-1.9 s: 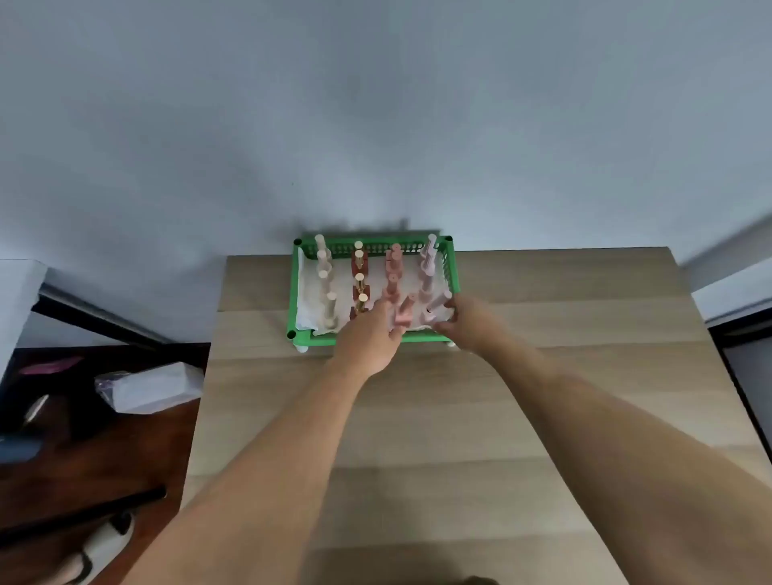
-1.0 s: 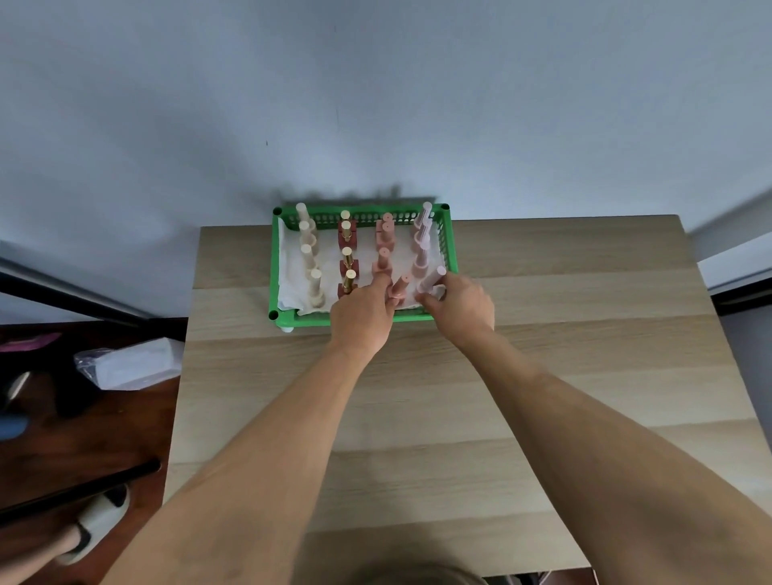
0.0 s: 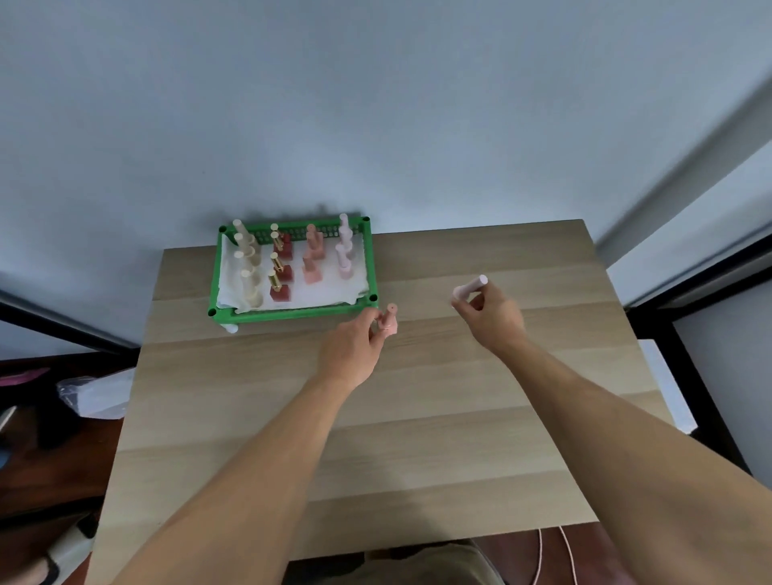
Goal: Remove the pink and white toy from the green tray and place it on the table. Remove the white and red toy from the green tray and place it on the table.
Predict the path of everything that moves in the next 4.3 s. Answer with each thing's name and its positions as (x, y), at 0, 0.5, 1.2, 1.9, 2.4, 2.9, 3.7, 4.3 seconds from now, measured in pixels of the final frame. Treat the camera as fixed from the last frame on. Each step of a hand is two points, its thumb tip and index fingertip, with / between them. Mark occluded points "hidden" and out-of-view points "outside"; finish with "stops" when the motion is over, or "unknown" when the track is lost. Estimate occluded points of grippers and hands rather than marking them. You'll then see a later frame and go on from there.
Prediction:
pale lilac-white nail polish bottle: (469, 288) (533, 362) (521, 380) stops
salmon pink nail polish bottle: (387, 321) (427, 386) (422, 391) stops
cream white nail polish bottle: (251, 288) (251, 288) (251, 288) (251, 288) (251, 288) (251, 288) (245, 282) (219, 302)
left hand: (383, 325)/(379, 319) (421, 391)/(420, 391) (420, 397)/(421, 391) (361, 408)/(357, 412) (240, 341)/(231, 337) (238, 299)/(227, 282) (249, 294)/(240, 281) (233, 314)/(221, 302)
right hand: (455, 292)/(471, 303) (521, 363)/(532, 370) (511, 385)/(523, 391) (475, 403)/(477, 411) (357, 326)/(361, 333) (281, 298)/(291, 279) (284, 291)/(287, 286) (283, 302)/(272, 297)

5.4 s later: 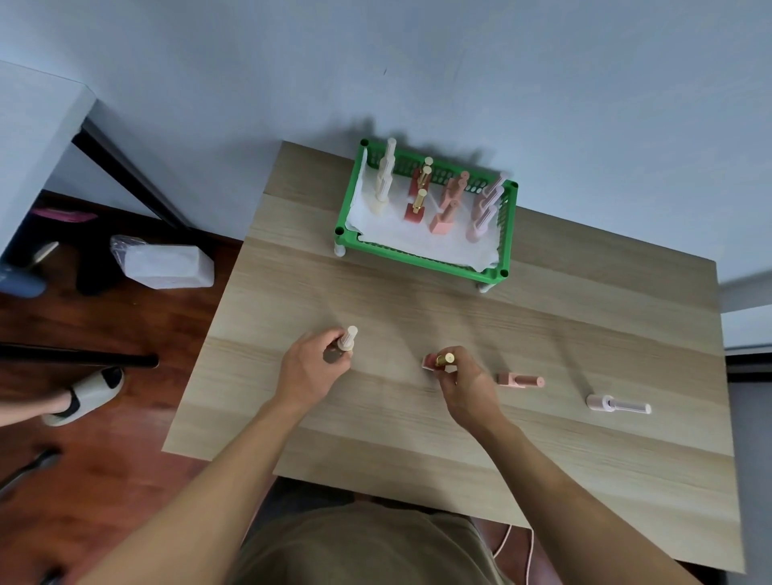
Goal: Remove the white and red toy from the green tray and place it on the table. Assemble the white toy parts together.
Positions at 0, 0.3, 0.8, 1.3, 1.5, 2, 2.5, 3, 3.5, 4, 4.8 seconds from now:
cream white nail polish bottle: (346, 340) (347, 334) (348, 332) (347, 330) (347, 330) (348, 325) (353, 317) stops
left hand: (349, 353)/(345, 339) (350, 346)/(349, 331) (350, 349)/(349, 321) (321, 340)/(327, 330) (341, 354)/(335, 335) (356, 346)/(347, 326) (353, 341)/(345, 324) (356, 339)/(347, 325) (358, 335)/(348, 321) stops
right hand: (444, 370)/(440, 362) (440, 368)/(435, 359) (460, 364)/(453, 345) (374, 332)/(373, 316) (352, 336)/(356, 317) (362, 322)/(361, 312) (379, 299)/(373, 292) (373, 296)/(372, 291) (359, 278)/(388, 305) (375, 294)/(373, 290) (375, 302)/(372, 296)

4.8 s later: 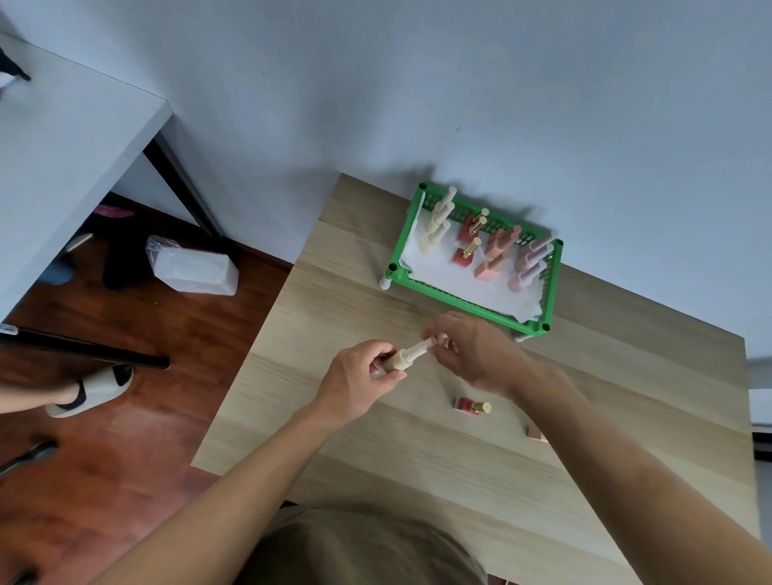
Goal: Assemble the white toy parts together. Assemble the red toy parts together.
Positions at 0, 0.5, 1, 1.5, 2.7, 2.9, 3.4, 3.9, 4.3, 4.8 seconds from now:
cream white nail polish bottle: (408, 356) (399, 363) stops
red nail polish bottle with gold cap: (470, 406) (470, 406) (470, 406) (470, 406) (479, 406) (482, 404) (494, 399) (506, 394) (515, 395) (514, 389)
left hand: (403, 374)/(395, 354) (397, 377)/(390, 356) (387, 380)/(388, 366) (385, 384)/(377, 367) (472, 416)/(467, 404) (477, 419)/(470, 408) (492, 421)/(487, 408) (501, 411)/(500, 397) (501, 406)/(502, 389) (503, 402)/(505, 385)
right hand: (429, 343)/(425, 337) (414, 351)/(428, 358) (484, 376)/(480, 377) (475, 415)/(483, 395) (494, 409)/(491, 398) (506, 404)/(499, 390) (527, 385)/(515, 374) (532, 376)/(522, 369) (531, 362)/(556, 387) (546, 372)/(531, 362)

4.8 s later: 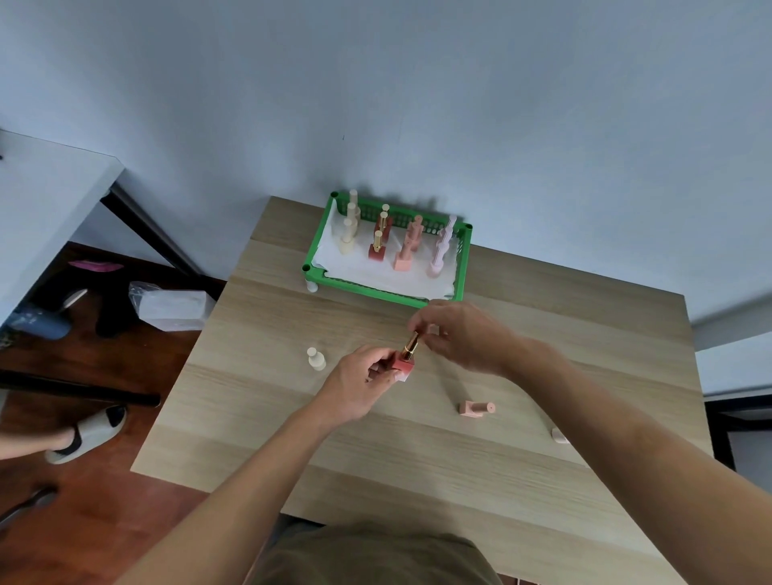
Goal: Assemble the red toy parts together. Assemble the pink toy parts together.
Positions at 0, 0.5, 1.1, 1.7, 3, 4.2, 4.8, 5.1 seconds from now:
salmon pink nail polish bottle: (475, 409) (475, 409) (475, 409) (475, 409) (471, 404) (482, 404) (480, 390) (481, 388)
red nail polish bottle with gold cap: (405, 358) (401, 360) (397, 357) (392, 366) (387, 375) stops
left hand: (400, 373)/(404, 357) (396, 374)/(401, 359) (393, 368)/(396, 355) (396, 378)/(393, 368) (394, 418)/(382, 407) (470, 416)/(465, 409) (459, 400)/(462, 391) (461, 394)/(464, 386)
right hand: (423, 335)/(412, 329) (402, 323)/(432, 344) (413, 332)/(412, 325) (441, 358)/(433, 342) (480, 409)/(481, 398) (497, 400)/(496, 391) (500, 383)/(492, 371) (495, 375)/(505, 378)

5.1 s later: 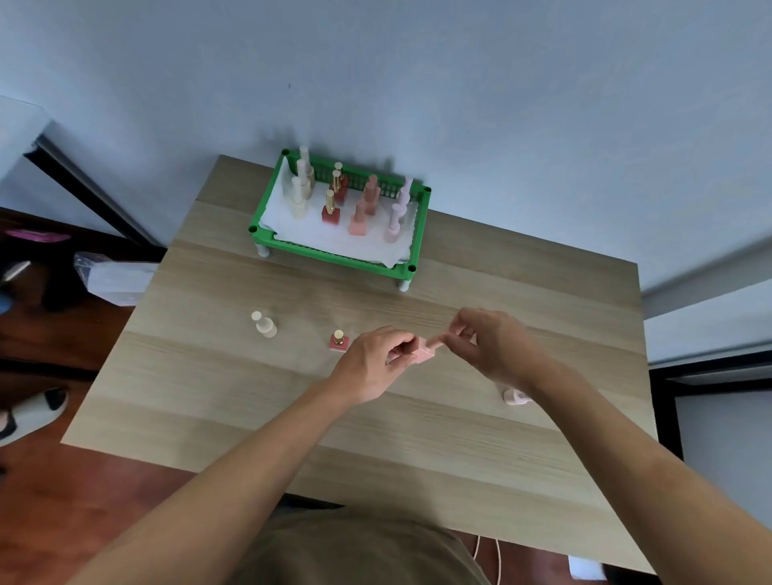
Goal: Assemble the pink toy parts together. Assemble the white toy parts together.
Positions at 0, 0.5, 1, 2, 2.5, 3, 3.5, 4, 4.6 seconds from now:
pale lilac-white nail polish bottle: (516, 397) (516, 397) (516, 397) (516, 397) (516, 397) (516, 397) (516, 397) (516, 397) (531, 392)
left hand: (410, 356)/(413, 348) (405, 358)/(409, 348) (400, 358)/(405, 346) (402, 359)/(405, 350) (404, 359)/(407, 349) (418, 366)/(417, 353) (413, 367)/(412, 354) (413, 367)/(416, 347) (445, 410)/(438, 400)
right hand: (441, 335)/(452, 338) (437, 321)/(450, 337) (430, 339)/(437, 336) (432, 324)/(455, 355) (439, 346)/(440, 339) (445, 350)/(447, 339) (517, 373)/(511, 368) (539, 401)/(550, 385) (537, 397)/(542, 385)

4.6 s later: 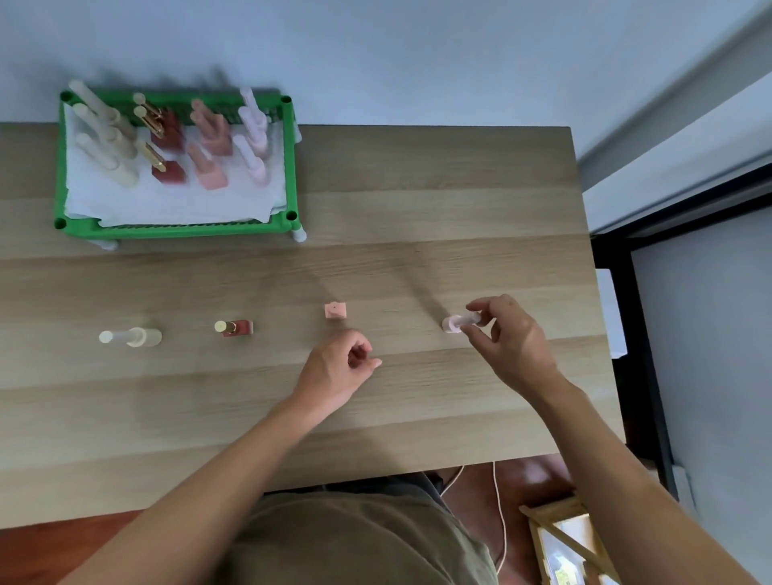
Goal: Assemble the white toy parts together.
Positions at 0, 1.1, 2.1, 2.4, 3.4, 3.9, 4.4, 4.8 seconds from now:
pale lilac-white nail polish bottle: (461, 322) (468, 325) (422, 306) (411, 316) (393, 319) (391, 319) (398, 311) (399, 313)
left hand: (377, 364)/(366, 357) (458, 338)/(453, 321) (407, 332)/(394, 327) (401, 343)/(391, 332) (376, 351)/(370, 336) (377, 348)/(370, 330) (382, 343)/(376, 323) (379, 346)/(372, 317)
right hand: (467, 326)/(471, 310) (495, 325)/(495, 313) (443, 302)/(438, 294) (421, 302)/(449, 324) (393, 298)/(431, 332) (397, 317)/(424, 332) (404, 319)/(405, 311) (400, 310)/(411, 312)

